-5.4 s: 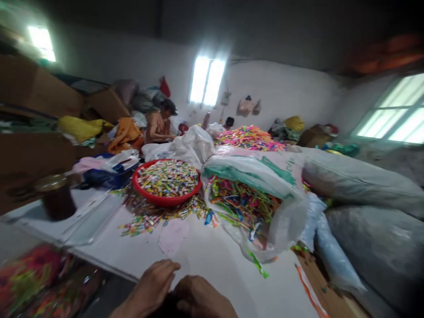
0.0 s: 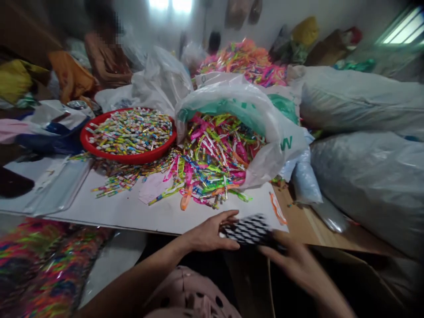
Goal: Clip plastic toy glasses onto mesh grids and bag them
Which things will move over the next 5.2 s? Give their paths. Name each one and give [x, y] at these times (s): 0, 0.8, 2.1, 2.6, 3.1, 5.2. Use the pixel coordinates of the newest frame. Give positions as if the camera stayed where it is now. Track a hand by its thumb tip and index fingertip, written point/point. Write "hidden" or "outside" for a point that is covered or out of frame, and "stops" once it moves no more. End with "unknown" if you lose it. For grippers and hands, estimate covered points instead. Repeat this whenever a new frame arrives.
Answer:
black plastic mesh grid: [248, 231] [185, 218] hidden hidden [183, 217] [183, 217]
left hand: [232, 243]/[233, 214] [183, 208]/[183, 203] [193, 215]/[197, 207] unknown
right hand: [243, 240]/[243, 232] [226, 211]/[228, 200] [180, 209]/[176, 198] [200, 193]/[200, 184] [225, 210]/[225, 212] unknown

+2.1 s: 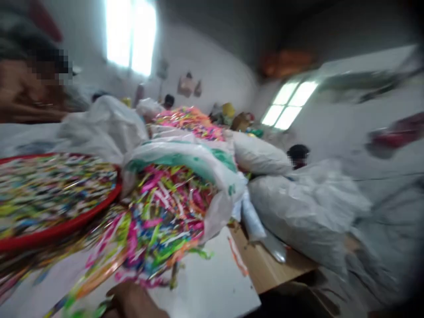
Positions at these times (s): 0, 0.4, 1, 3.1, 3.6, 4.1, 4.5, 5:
lime green plastic toy: hidden [99, 292] [99, 292] [99, 292] [99, 292] [99, 292] [99, 292] [79, 316]
pink plastic toy: hidden hidden hidden hidden [161, 273] [163, 281] [143, 292] outside
right hand: [124, 305]/[118, 286] [157, 263]/[157, 246] [190, 277]/[191, 279] unknown

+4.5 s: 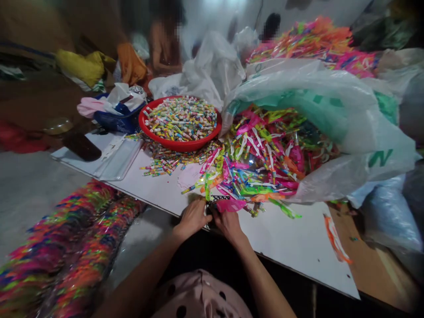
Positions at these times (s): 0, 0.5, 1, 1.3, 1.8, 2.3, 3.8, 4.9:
black plastic mesh grid: [212, 212] [213, 217] [206, 210] [207, 200] [206, 199] [206, 199] [206, 199] [206, 193]
lime green plastic toy: [207, 187] [195, 195] [181, 193] [186, 180] [185, 178] hidden hidden [181, 172]
pink plastic toy: [229, 205] [201, 207] [189, 203] [192, 189] [192, 188] hidden hidden hidden
lime green plastic toy: hidden hidden hidden hidden [250, 188] [247, 189] [196, 191] [190, 186]
left hand: [208, 213]/[208, 202] [204, 217]/[202, 209] [197, 214]/[193, 206] [200, 203]/[195, 192] [189, 190]/[173, 165] [196, 170]/[206, 155] [193, 161]/[201, 148] [196, 203]/[197, 197]
right hand: [213, 208]/[212, 205] [210, 210]/[208, 208] [211, 180]/[205, 178] [231, 197]/[225, 188] [249, 196]/[257, 178] [222, 206]/[222, 197] [223, 197]/[217, 186] [199, 203]/[198, 203]

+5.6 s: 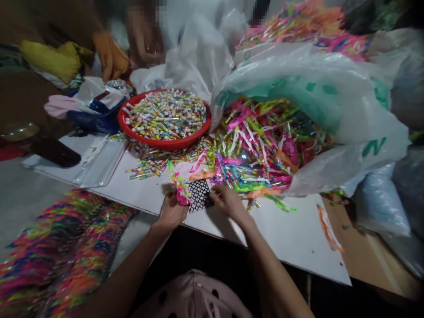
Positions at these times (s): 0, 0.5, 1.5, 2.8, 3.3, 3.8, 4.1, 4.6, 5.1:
blue plastic toy: hidden [218, 197] [207, 207] hidden hidden hidden hidden [185, 208] [185, 208]
pink plastic toy: hidden hidden hidden [223, 190] [219, 192] [208, 184] hidden hidden hidden
right hand: [210, 194]/[209, 194] [204, 202]/[206, 203] [200, 210]/[198, 209] [231, 210]/[228, 207] [228, 204]/[230, 208] [203, 192]/[201, 190] [202, 193]/[201, 192] [210, 149]/[210, 144] [212, 189]/[215, 190]

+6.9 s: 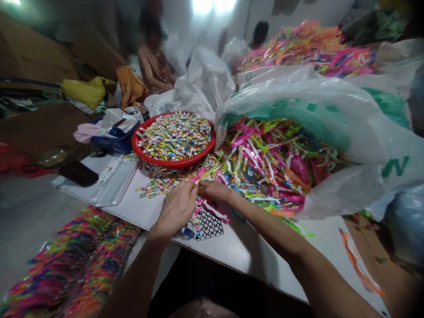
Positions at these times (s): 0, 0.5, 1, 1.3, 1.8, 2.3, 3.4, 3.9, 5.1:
pink plastic toy: [213, 210] [213, 216] [219, 225] [208, 213] [191, 208] [191, 208] hidden hidden hidden
lime green plastic toy: hidden hidden hidden hidden hidden hidden [233, 222] [191, 218] [187, 217]
left hand: [195, 187]/[197, 193] [192, 189]/[194, 195] [199, 188]/[200, 191] [202, 188]/[202, 190] [191, 187]/[195, 186] [182, 188]/[187, 188] [192, 187]/[195, 186] [194, 186]/[191, 181] [185, 186]/[187, 184]
right hand: [204, 193]/[201, 193] [197, 196]/[196, 196] [217, 218]/[213, 216] [205, 218]/[204, 216] [210, 191]/[207, 189] [215, 168]/[212, 164] [204, 220]/[202, 218] [200, 214]/[198, 213] [200, 221]/[207, 227]

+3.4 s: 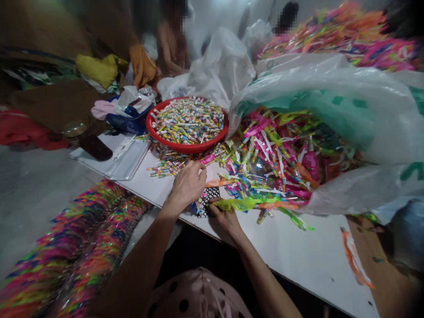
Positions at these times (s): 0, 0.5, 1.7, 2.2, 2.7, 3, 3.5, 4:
lime green plastic toy: [237, 204] [198, 198] [193, 196] [193, 196] hidden hidden hidden hidden
pink plastic toy: hidden hidden [229, 186] [202, 203] [201, 199] stops
lime green plastic toy: hidden hidden hidden hidden hidden hidden [228, 157] [234, 213]
right hand: [210, 201]/[208, 199] [206, 195]/[203, 195] [206, 201]/[212, 207] [204, 205]/[200, 203] [238, 177]/[236, 175] [208, 174]/[208, 169] [230, 172]/[230, 171] [219, 205]/[218, 203]

